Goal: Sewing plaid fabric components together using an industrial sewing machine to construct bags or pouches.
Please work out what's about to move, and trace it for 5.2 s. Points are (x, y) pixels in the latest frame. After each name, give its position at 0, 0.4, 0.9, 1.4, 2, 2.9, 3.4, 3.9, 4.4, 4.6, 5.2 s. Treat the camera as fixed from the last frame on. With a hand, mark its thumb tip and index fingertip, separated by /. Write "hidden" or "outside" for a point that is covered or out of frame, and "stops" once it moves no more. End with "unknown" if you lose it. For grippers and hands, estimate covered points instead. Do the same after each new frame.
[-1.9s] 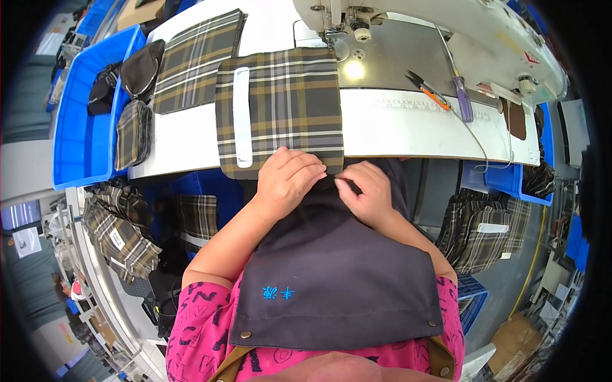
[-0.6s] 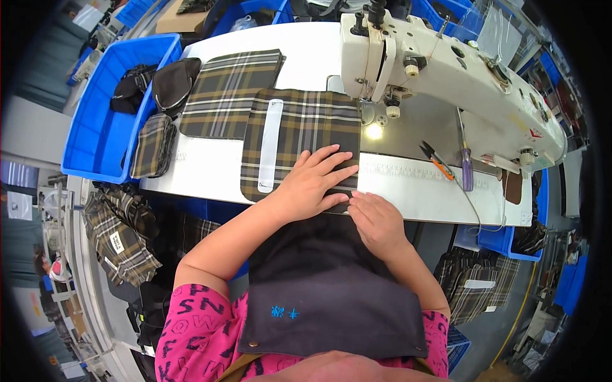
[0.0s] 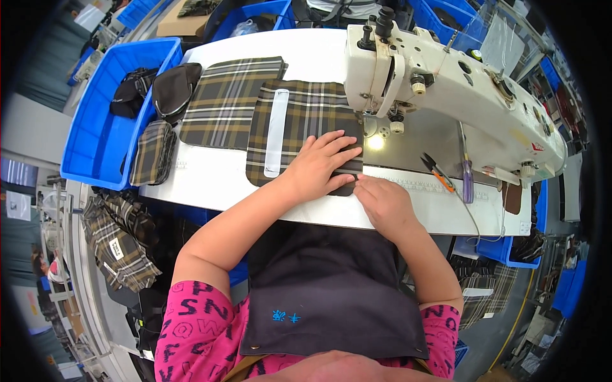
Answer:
plaid fabric panel with white strip: (304, 132) (302, 115) (303, 100) (304, 85) (302, 85) (301, 89) (295, 206) (176, 255) (186, 259) stops
left hand: (348, 179)/(358, 151) (352, 159)/(353, 135) (351, 136)/(347, 119) (350, 115)/(352, 101) (348, 110)/(350, 96) (349, 113)/(342, 89) (244, 220)/(242, 215) (183, 250)/(184, 248) (188, 265)/(186, 267) (185, 269)/(179, 276) (250, 129)/(245, 115)
right hand: (363, 196)/(362, 191) (365, 177)/(363, 174) (365, 160)/(363, 151) (366, 161)/(366, 136) (366, 160)/(365, 139) (366, 155)/(367, 136) (336, 203)/(325, 176) (315, 205)/(305, 188) (312, 206)/(300, 188) (313, 206)/(302, 188) (302, 212)/(295, 191)

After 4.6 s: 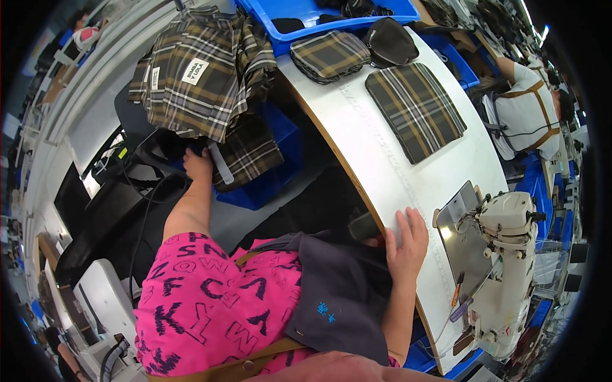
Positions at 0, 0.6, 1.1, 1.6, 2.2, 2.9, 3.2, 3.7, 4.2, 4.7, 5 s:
plain plaid fabric panel: (416, 110) (417, 105) (417, 103) (430, 147) (412, 206) (409, 200) (409, 198) (412, 205) hidden hidden hidden
plaid fabric panel with white strip: hidden hidden hidden hidden hidden (215, 67) (224, 68) (393, 103) (399, 200) (393, 207) (394, 209)
left hand: (202, 149)/(189, 148) (413, 139)/(418, 127) (414, 129)/(409, 127) (423, 186)/(421, 185) (366, 140)/(370, 129) (239, 41)/(226, 44) (206, 43)/(212, 45) (388, 56)/(389, 65) (447, 196)/(445, 191) (441, 210)/(439, 205) (439, 215)/(436, 208)
right hand: (392, 231)/(401, 213) (384, 227)/(398, 212) (386, 226)/(398, 214) (387, 231)/(396, 221) (423, 246)/(430, 236) (417, 242)/(423, 234) (417, 240)/(422, 233) (411, 239)/(422, 231) (392, 246)/(408, 233) (375, 255)/(363, 266) (373, 261)/(364, 271)

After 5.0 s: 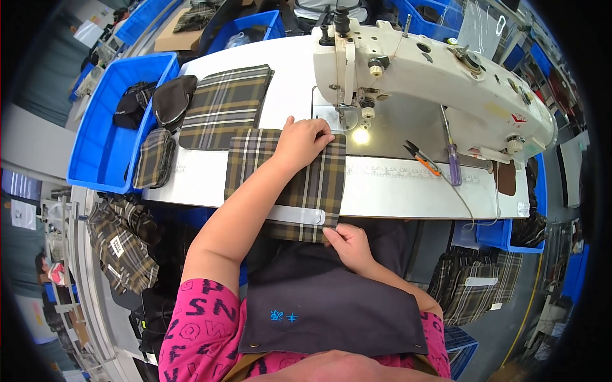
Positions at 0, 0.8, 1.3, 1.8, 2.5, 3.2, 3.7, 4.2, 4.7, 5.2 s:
plaid fabric panel with white strip: (289, 184) (287, 183) (287, 182) (287, 172) stops
left hand: (330, 138)/(323, 137) (329, 136)/(320, 135) (331, 147)/(339, 140) (332, 139)/(340, 125) (334, 137)/(342, 123) (327, 222)/(337, 205) (318, 221)/(325, 207) (315, 217)/(317, 212) (321, 220)/(318, 213) (324, 135)/(317, 124)
right hand: (323, 232)/(330, 243) (321, 233)/(337, 244) (320, 238)/(331, 249) (325, 225)/(322, 239) (327, 222)/(327, 239) (334, 220)/(322, 224) (326, 231)/(344, 195) (330, 230)/(346, 197) (337, 230)/(354, 198) (481, 187)/(483, 169)

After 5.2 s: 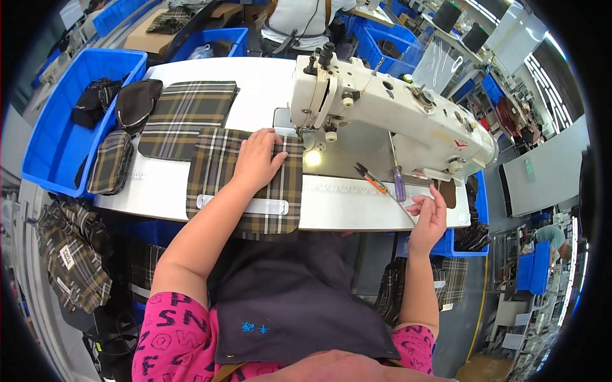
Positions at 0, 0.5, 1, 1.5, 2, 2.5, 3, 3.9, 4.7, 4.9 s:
orange-handled thread snips: (372, 180) (372, 180) (368, 172) (299, 154) (296, 149) (296, 153) (297, 155) (289, 151) (287, 156) (288, 156)
left hand: (283, 153)/(278, 142) (294, 161)/(284, 145) (298, 187)/(285, 167) (284, 148)/(273, 145) (274, 138)/(266, 142) (274, 142)/(266, 145) (277, 152)/(265, 143) (272, 144)/(272, 147) stops
right hand: (426, 201)/(428, 186) (386, 213)/(385, 203) (374, 180)/(376, 172) (293, 157)/(300, 151) (290, 151)/(291, 143) (282, 159)/(283, 155) (282, 157)/(286, 156) (291, 158)/(283, 152) (293, 148)/(278, 156) (292, 148)/(278, 155)

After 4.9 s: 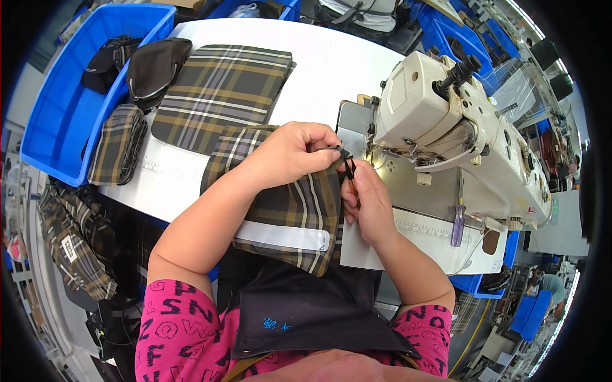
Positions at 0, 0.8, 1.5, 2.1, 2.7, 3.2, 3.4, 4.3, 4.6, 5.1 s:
orange-handled thread snips: (351, 179) (356, 179) (356, 179) (357, 179) (357, 179) (367, 175) (370, 173) (371, 176) (356, 189) (355, 185)
left hand: (335, 155)/(336, 156) (338, 156)/(342, 154) (338, 159)/(343, 154) (340, 164)/(342, 157) (343, 165)/(345, 164) (347, 168)/(348, 170) (344, 167)/(346, 170) (336, 158)/(337, 159) (340, 160)/(343, 159) (338, 158)/(343, 158)
right hand: (359, 169)/(336, 170) (363, 169)/(342, 173) (364, 169)/(343, 170) (362, 171)/(344, 174) (358, 171)/(350, 185) (360, 171)/(353, 186) (362, 174)/(358, 175) (352, 174)/(355, 169) (367, 177)/(339, 182) (367, 169)/(339, 180)

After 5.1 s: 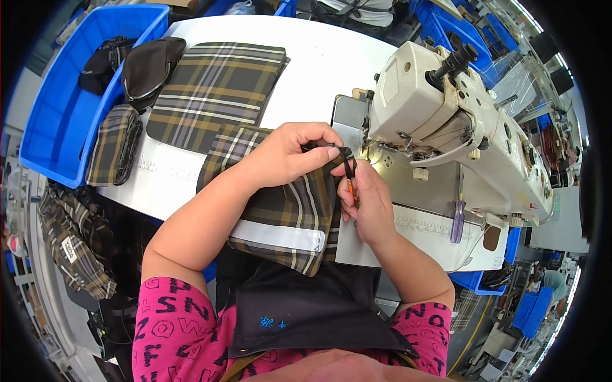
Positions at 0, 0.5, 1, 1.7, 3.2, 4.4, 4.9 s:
orange-handled thread snips: (351, 181) (352, 180) (355, 179) (368, 170) (353, 179) (357, 177) (364, 174)
right hand: (363, 164)/(335, 176) (361, 165)/(338, 175) (356, 166)/(346, 180) (349, 167)/(351, 166) (365, 163)/(339, 175) (358, 162)/(347, 179) (363, 163)/(352, 180)

